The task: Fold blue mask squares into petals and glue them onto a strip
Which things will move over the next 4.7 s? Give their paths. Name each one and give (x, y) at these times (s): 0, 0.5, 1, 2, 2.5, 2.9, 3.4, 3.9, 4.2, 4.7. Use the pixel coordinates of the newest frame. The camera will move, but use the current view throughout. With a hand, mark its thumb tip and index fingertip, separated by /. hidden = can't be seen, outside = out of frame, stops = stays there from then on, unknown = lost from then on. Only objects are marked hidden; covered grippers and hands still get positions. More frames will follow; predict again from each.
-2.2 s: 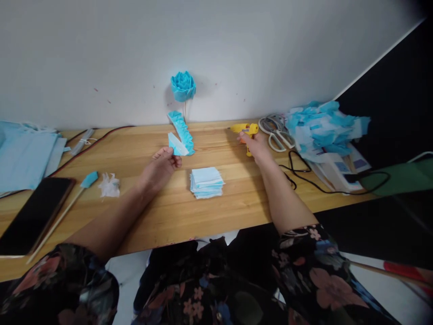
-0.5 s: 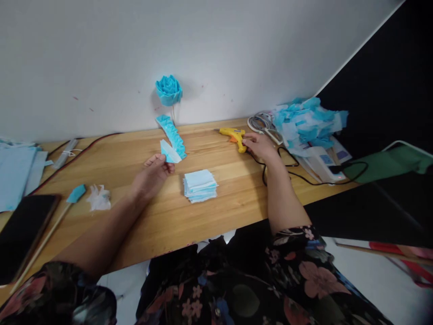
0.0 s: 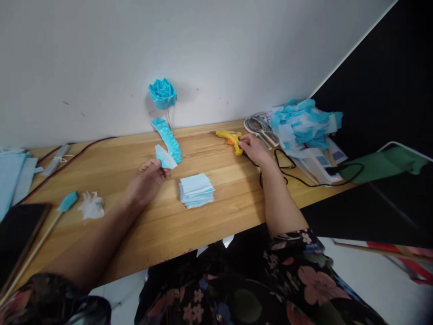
folded blue mask square: (165, 159) (168, 161) (169, 162) (173, 163) (175, 163) (176, 163) (167, 161) stops
left hand: (162, 160)/(160, 166) (164, 162)/(164, 169) (166, 161)/(167, 170) (171, 165)/(170, 173) (174, 167)/(171, 174) (174, 167)/(172, 171) (164, 160)/(162, 169) stops
right hand: (239, 143)/(239, 139) (193, 133)/(189, 139) (178, 154)/(173, 145) (171, 172)/(165, 149) (174, 169)/(166, 149) (173, 169)/(166, 149) (181, 155)/(177, 146) (177, 168)/(173, 167) (176, 168)/(175, 169) (177, 167)/(178, 170)

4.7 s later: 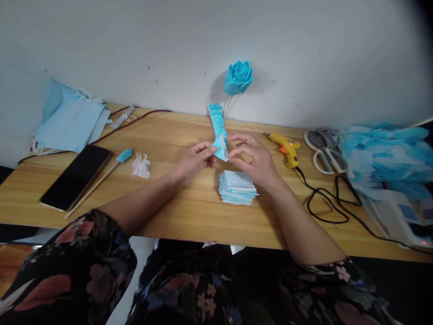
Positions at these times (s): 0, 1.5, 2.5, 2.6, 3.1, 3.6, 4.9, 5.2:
folded blue mask square: (220, 149) (217, 149) (226, 141) (227, 140) (224, 143) stops
left hand: (221, 146)/(213, 154) (220, 148)/(212, 154) (232, 142)/(221, 146) (232, 139)/(221, 144) (229, 142)/(222, 146) stops
right hand: (227, 157)/(227, 161) (227, 159)/(224, 153) (235, 149)/(233, 150) (237, 146)/(235, 146) (233, 150)/(231, 150) (230, 152)/(229, 153) (233, 154)/(230, 146) (229, 155)/(224, 152)

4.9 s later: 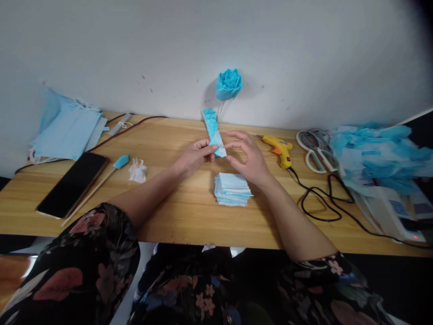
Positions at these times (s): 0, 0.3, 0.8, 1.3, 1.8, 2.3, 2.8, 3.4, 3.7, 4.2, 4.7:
left hand: (221, 145)/(214, 151) (222, 146)/(215, 150) (221, 143)/(213, 150) (220, 143)/(211, 150) (221, 144)/(212, 150) (222, 145)/(213, 152) (224, 148)/(215, 153) (225, 151)/(215, 155) (224, 151)/(215, 155) (228, 156)/(219, 155) (224, 154)/(216, 158)
right hand: (227, 157)/(223, 149) (223, 158)/(218, 155) (233, 155)/(227, 146) (227, 150)/(232, 126) (244, 138)/(246, 123) (225, 156)/(221, 135) (226, 154)/(223, 134) stops

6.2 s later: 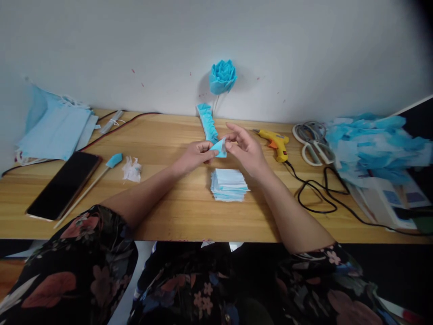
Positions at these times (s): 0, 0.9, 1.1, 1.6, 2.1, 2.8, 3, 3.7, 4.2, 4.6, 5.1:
right hand: (224, 144)/(223, 125) (220, 144)/(220, 127) (222, 142)/(221, 128) (227, 138)/(223, 127) (223, 142)/(223, 126) (228, 140)/(228, 121) (226, 141)/(226, 122) (225, 145)/(222, 126) (230, 138)/(233, 115) (219, 145)/(223, 123) (222, 147)/(218, 124)

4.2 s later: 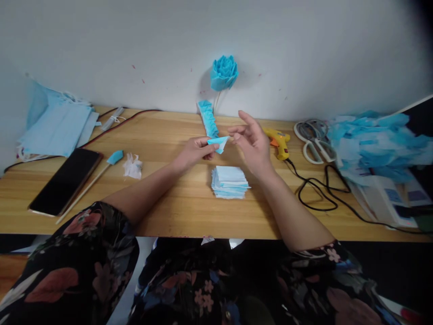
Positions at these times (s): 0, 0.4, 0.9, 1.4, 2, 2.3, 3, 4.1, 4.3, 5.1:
left hand: (222, 145)/(216, 151) (224, 148)/(216, 154) (225, 148)/(216, 154) (223, 143)/(214, 153) (220, 142)/(212, 150) (220, 141)/(212, 150) (219, 138)/(215, 144) (219, 141)/(213, 146) (219, 136)/(214, 147) (219, 143)/(213, 148)
right hand: (231, 135)/(235, 112) (220, 142)/(224, 120) (223, 144)/(220, 121) (225, 145)/(217, 124) (230, 139)/(225, 117) (225, 138)/(223, 123) (218, 147)/(217, 129) (219, 145)/(218, 130) (220, 145)/(219, 129) (224, 140)/(220, 128)

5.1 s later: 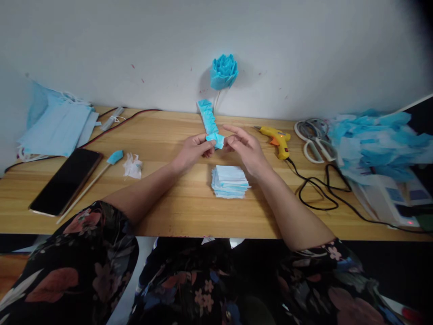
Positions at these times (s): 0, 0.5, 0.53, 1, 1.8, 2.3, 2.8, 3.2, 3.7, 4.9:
right hand: (224, 139)/(220, 128) (219, 146)/(218, 129) (219, 146)/(218, 129) (221, 145)/(218, 127) (220, 145)/(218, 129) (221, 145)/(217, 129) (221, 140)/(221, 126) (220, 142)/(219, 128) (218, 147)/(216, 131) (291, 100)/(276, 117)

